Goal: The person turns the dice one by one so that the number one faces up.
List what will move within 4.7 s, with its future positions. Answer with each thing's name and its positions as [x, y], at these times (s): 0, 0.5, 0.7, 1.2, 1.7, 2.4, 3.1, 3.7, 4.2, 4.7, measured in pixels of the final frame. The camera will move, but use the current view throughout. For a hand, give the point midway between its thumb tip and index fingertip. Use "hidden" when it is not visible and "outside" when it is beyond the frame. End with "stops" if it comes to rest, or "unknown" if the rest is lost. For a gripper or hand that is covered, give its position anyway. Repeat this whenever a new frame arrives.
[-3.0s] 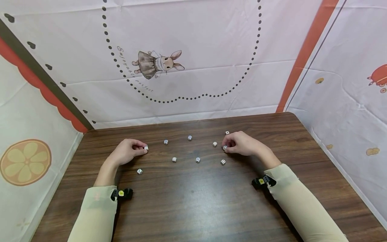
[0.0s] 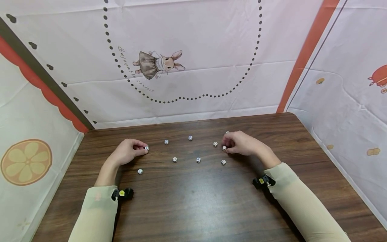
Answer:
right hand: [223, 150] [221, 150] [222, 150] [221, 148] [223, 150] [222, 154] [220, 164] stops

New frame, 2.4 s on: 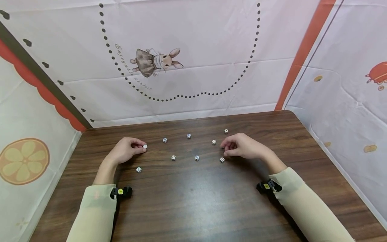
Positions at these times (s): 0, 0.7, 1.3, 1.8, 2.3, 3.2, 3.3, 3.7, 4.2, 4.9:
right hand: [221, 152] [218, 162] [218, 160] [220, 160] [217, 160] stops

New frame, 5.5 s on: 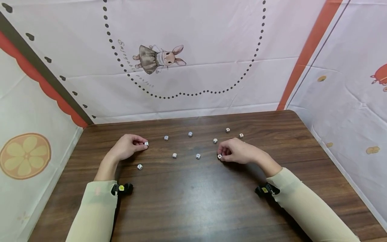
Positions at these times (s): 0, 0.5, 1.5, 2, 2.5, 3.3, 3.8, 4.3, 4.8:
right hand: [218, 158] [219, 157] [216, 142] [212, 140] stops

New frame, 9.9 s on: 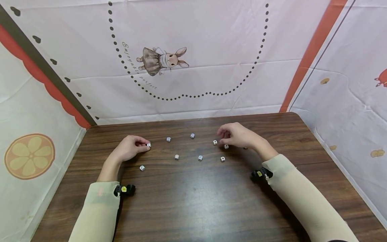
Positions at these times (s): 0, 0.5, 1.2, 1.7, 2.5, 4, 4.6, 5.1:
right hand: [217, 140] [232, 138] [245, 144] stops

